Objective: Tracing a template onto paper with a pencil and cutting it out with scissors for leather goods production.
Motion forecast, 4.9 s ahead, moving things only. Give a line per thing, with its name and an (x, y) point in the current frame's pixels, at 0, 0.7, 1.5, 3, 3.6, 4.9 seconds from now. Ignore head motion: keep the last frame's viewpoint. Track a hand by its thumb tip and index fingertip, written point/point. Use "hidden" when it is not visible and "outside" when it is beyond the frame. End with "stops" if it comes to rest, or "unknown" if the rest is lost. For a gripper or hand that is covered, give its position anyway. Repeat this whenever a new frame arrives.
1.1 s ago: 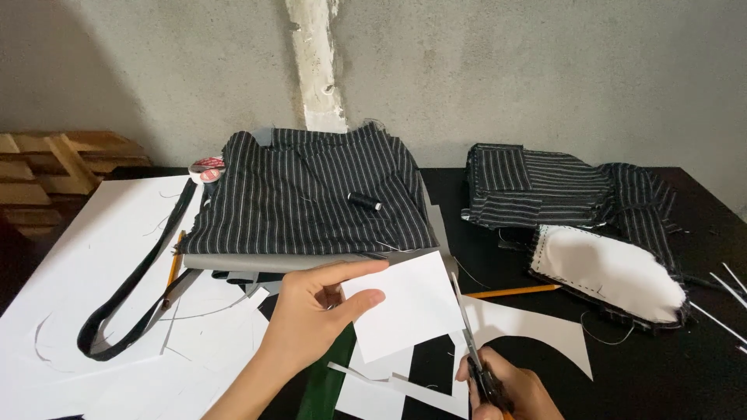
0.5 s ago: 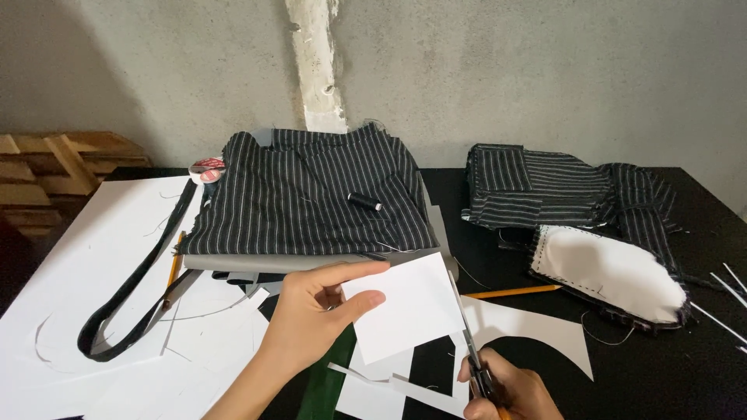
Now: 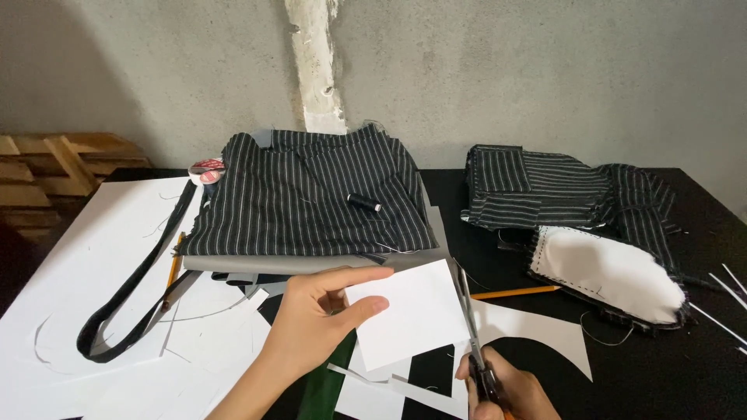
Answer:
orange and black handled scissors: (477, 354) (479, 357) (477, 357) (446, 352) (509, 329) (503, 346)
white paper rectangle: (410, 314) (416, 324) (413, 321) (342, 362) outside outside
left hand: (386, 303)/(390, 276) (392, 312)/(398, 285) (389, 308)/(395, 282) (322, 342)/(325, 311) outside/(394, 355) outside
right hand: (472, 398)/(459, 384) (470, 396)/(464, 385) (466, 391)/(462, 387) (438, 395)/(445, 356) (487, 363)/(504, 332) (482, 379)/(492, 344)

